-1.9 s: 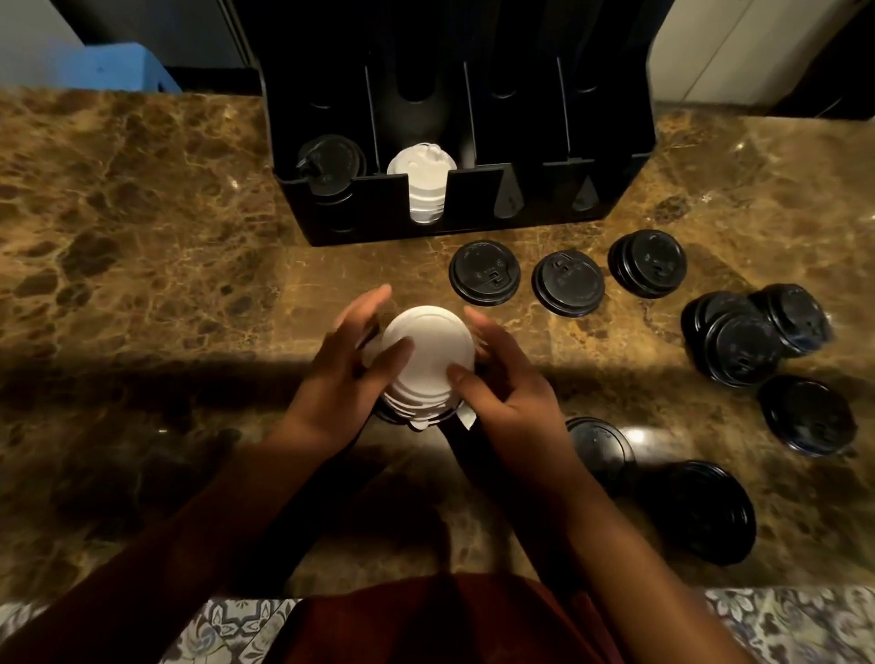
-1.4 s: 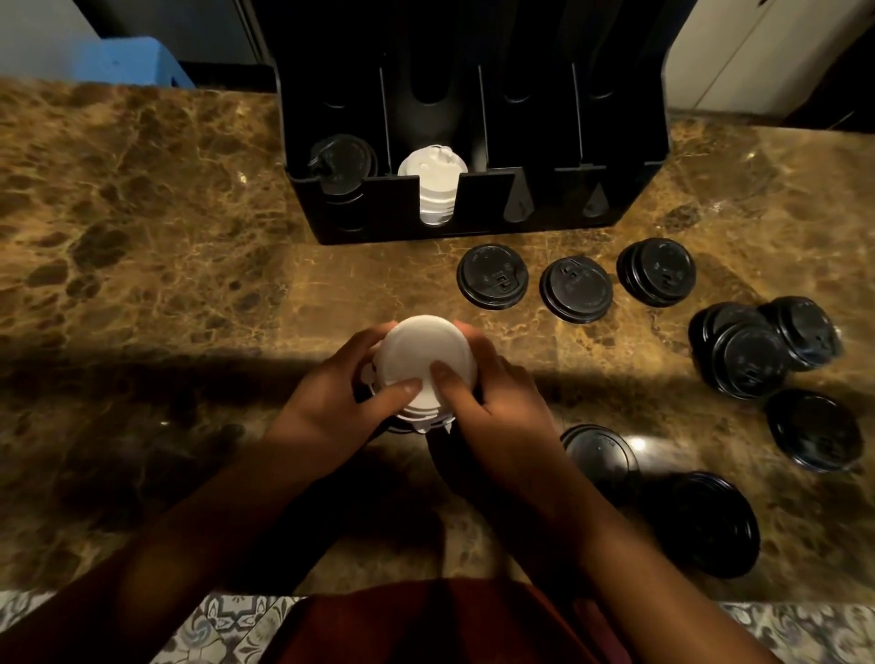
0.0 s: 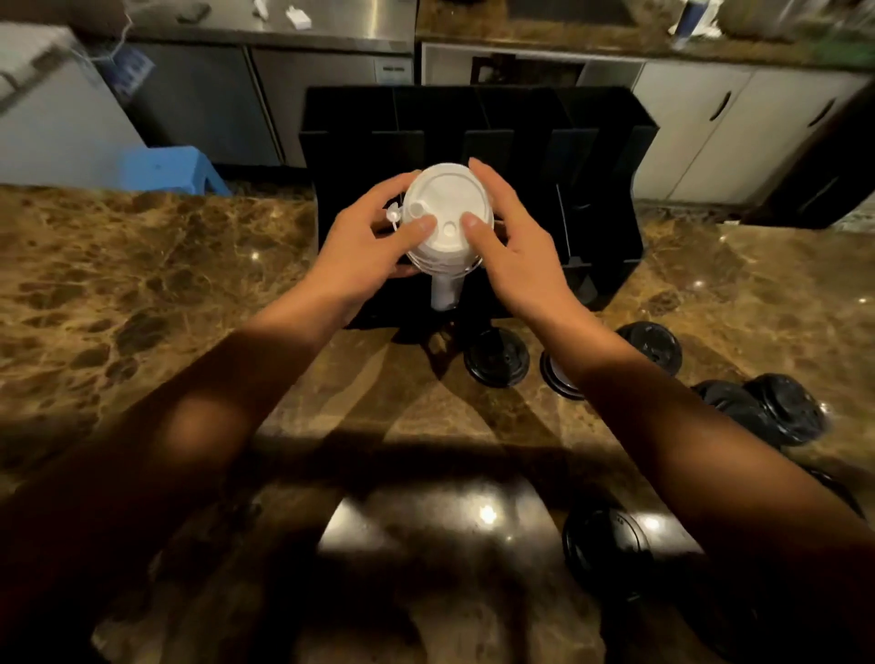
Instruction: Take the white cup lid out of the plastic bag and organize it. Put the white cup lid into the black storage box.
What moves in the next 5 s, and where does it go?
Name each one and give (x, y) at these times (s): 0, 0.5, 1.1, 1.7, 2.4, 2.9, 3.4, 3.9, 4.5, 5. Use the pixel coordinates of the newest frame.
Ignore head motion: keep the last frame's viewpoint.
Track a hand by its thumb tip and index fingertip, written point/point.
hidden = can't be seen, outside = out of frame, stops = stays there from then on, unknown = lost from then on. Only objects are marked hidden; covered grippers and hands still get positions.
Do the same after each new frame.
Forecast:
stack of white cup lids: (447, 215) (445, 223) (440, 234) (444, 228) stops
black cup lid: (496, 356) (496, 356) (496, 356) (496, 356) (496, 356) (496, 356) (508, 363) (586, 353) (570, 365) hidden
black cup lid: (651, 348) (651, 348) (651, 348) (651, 348) (651, 348) (651, 348) (650, 352) (644, 343) (625, 346) (558, 364)
left hand: (431, 222)/(422, 178) (438, 224)/(417, 209) (437, 237)/(420, 203) (429, 213)/(419, 184) (439, 248)/(437, 219) (520, 355)/(506, 318) (544, 377)/(509, 331) (625, 374)/(581, 312) (604, 388)/(560, 329) (553, 355)/(526, 331)
right hand: (470, 218)/(478, 168) (465, 211)/(467, 177) (460, 219)/(455, 198) (449, 240)/(466, 199) (536, 265)/(568, 211) (682, 382)/(699, 341) (653, 376)/(667, 308) (644, 374)/(658, 301) (627, 380)/(629, 308) (574, 401)/(556, 315)

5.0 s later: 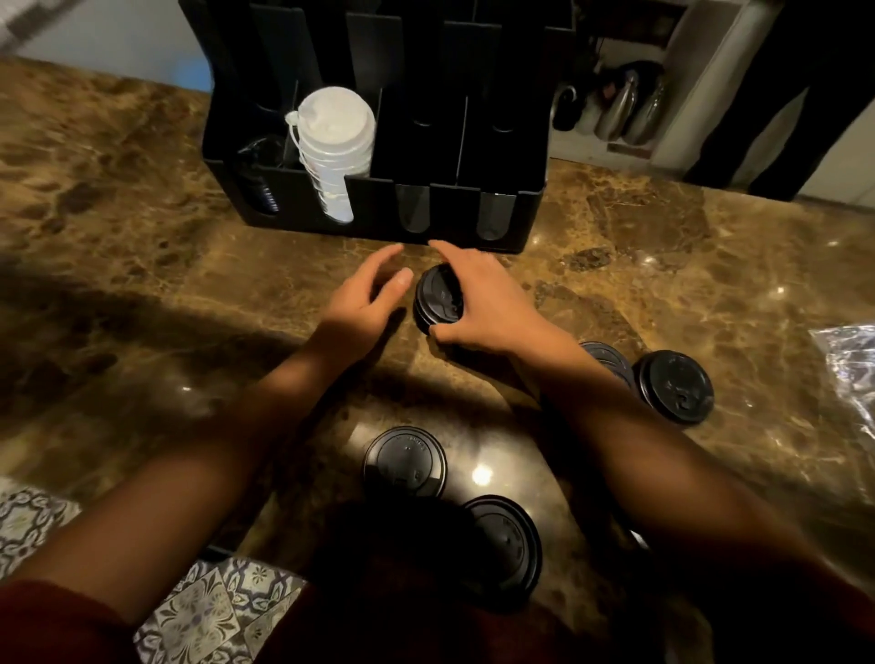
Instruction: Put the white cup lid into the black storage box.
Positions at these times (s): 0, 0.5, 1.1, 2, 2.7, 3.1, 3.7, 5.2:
black cup lid: (442, 297) (450, 303) (464, 310) stops
black cup lid: (606, 370) (605, 381) (604, 395) (592, 366) (584, 363) (586, 373) hidden hidden
black cup lid: (674, 386) (674, 386) (672, 388) (682, 372) (608, 359) (604, 356) (598, 350) (447, 290)
left hand: (406, 276)/(401, 252) (417, 290)/(412, 256) (601, 437)/(623, 339) (604, 413)/(602, 312) (590, 394)/(587, 296) (584, 399)/(592, 294) (578, 381)/(576, 308) (442, 323)/(424, 265)
right hand: (430, 332)/(438, 241) (439, 324)/(468, 234) (670, 403)/(702, 356) (640, 404)/(690, 319) (578, 394)/(604, 327) (606, 360)/(622, 311) (587, 397)/(622, 333) (446, 355)/(461, 265)

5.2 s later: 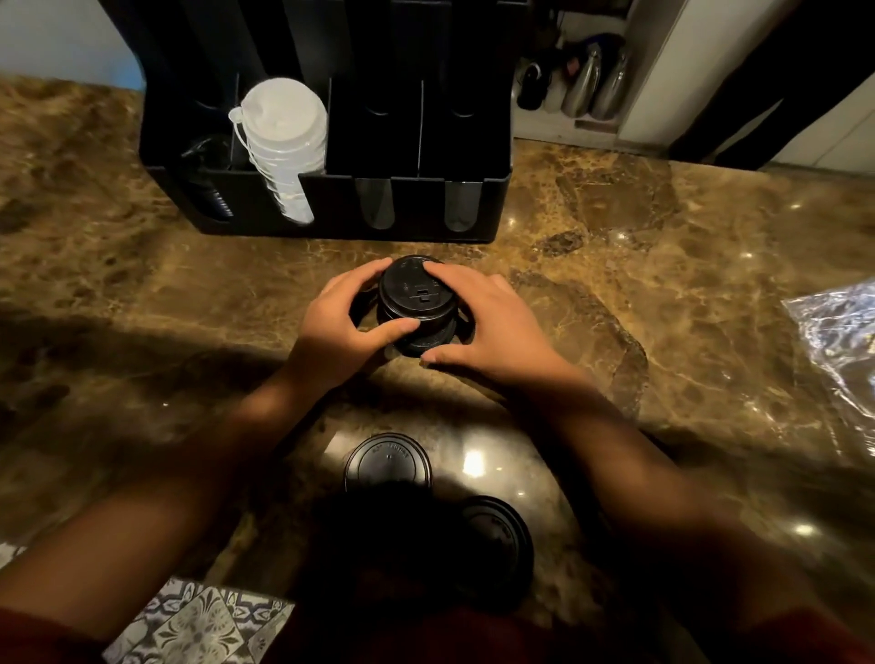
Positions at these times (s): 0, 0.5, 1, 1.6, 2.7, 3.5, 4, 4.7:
black cup lid: hidden hidden hidden (638, 471) (473, 307) hidden hidden hidden
black cup lid: (387, 472) (387, 472) (387, 472) (384, 471) (364, 294) (413, 283) (410, 277) (415, 293)
black cup lid: (487, 548) (487, 548) (487, 548) (487, 548) (487, 548) (487, 548) (487, 548) (464, 453)
left hand: (415, 323)/(392, 263) (407, 314)/(388, 262) (406, 324)/(386, 251) (381, 492)/(380, 388) (395, 343)/(366, 259) (427, 311)/(423, 240) (425, 320)/(409, 236) (428, 338)/(417, 258)
right hand: (423, 355)/(431, 260) (426, 319)/(427, 261) (440, 310)/(432, 263) (607, 481)/(621, 399) (458, 354)/(479, 279) (460, 349)/(491, 279) (472, 539)/(450, 441) (474, 475)/(474, 442)

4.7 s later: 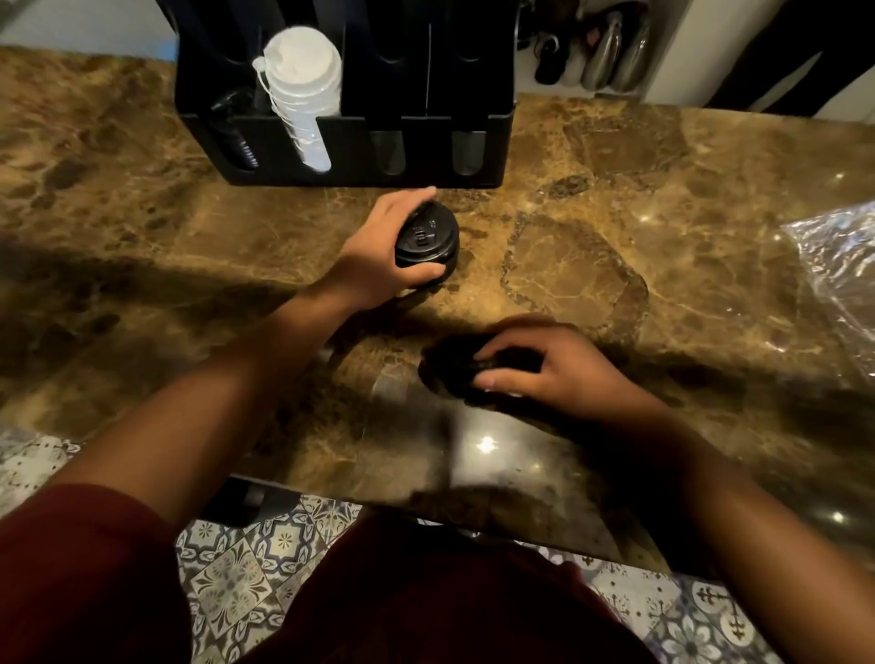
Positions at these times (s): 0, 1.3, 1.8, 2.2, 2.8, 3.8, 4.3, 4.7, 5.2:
black cup lid: (468, 367) (420, 244) (414, 250) (383, 238) (276, 191) (166, 35) (162, 27) (161, 17) (171, 26)
left hand: (436, 269)/(425, 193) (410, 230)/(414, 203) (403, 245)/(407, 199) (370, 245)/(365, 215) (259, 183)/(260, 160) (158, 78)/(133, 4) (164, 69)/(128, 6) (166, 63)/outside (177, 69)/(136, 4)
right hand: (476, 380)/(478, 358) (435, 252)/(447, 198) (413, 296)/(433, 203) (391, 295)/(421, 187) (268, 178)/(278, 148) (171, 65)/outside (151, 58)/outside (161, 41)/outside (172, 40)/outside

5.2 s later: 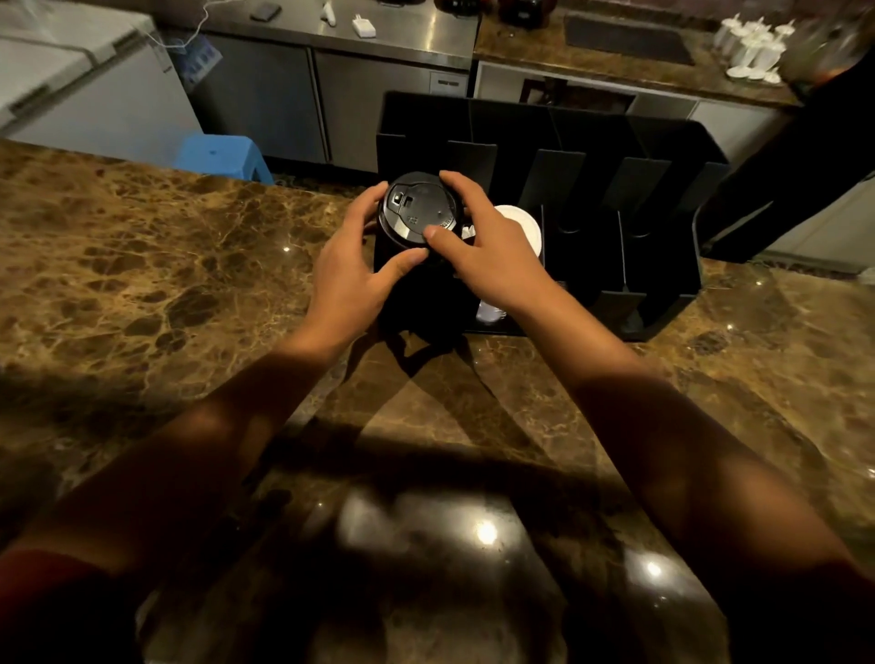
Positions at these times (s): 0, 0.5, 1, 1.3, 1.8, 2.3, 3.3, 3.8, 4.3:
stack of white cup lids: (517, 230) (517, 230) (517, 230) (517, 230) (517, 230) (517, 230) (517, 230) (492, 240) (490, 240)
black cup lid: (420, 211) (410, 220) (409, 219) (411, 216) (412, 219) (415, 238) (421, 233) stops
left hand: (422, 250)/(383, 187) (412, 259)/(376, 202) (409, 253)/(373, 199) (399, 241)/(377, 199) (397, 233)/(380, 199) (405, 248)/(392, 216) (417, 252)/(416, 221) (415, 253)/(414, 226) (425, 256)/(419, 213)
right hand: (430, 228)/(446, 172) (416, 242)/(431, 176) (416, 234)/(442, 195) (421, 229)/(447, 191) (430, 231)/(450, 189) (419, 253)/(442, 216) (464, 227)/(463, 217) (488, 254)/(504, 223) (484, 259)/(496, 230)

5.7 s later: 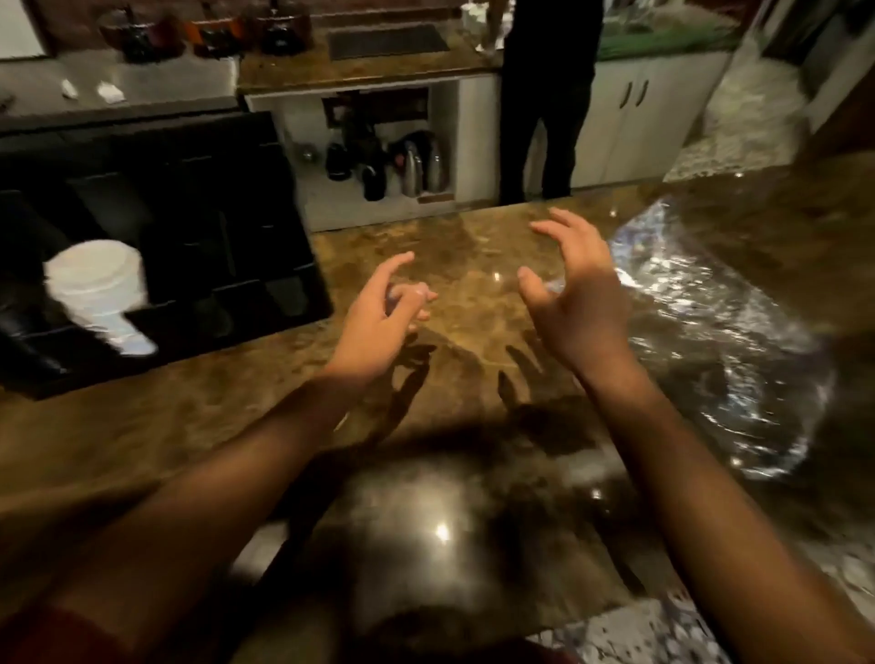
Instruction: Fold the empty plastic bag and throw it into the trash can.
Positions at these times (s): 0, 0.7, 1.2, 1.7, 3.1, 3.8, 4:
clear plastic bag: (711, 335) (711, 335) (703, 355) (671, 329) (609, 412) (611, 396) (616, 396)
left hand: (422, 284)/(416, 253) (626, 273)/(588, 257) (576, 272)/(594, 279) (540, 247)/(553, 256) (491, 339)/(499, 361) (540, 355)/(514, 373) (548, 367)/(543, 363)
right hand: (525, 273)/(537, 230) (754, 285)/(778, 273) (778, 297)/(772, 303) (752, 298)/(735, 353) (689, 349)/(675, 364) (655, 396)/(648, 340) (666, 389)/(655, 340)

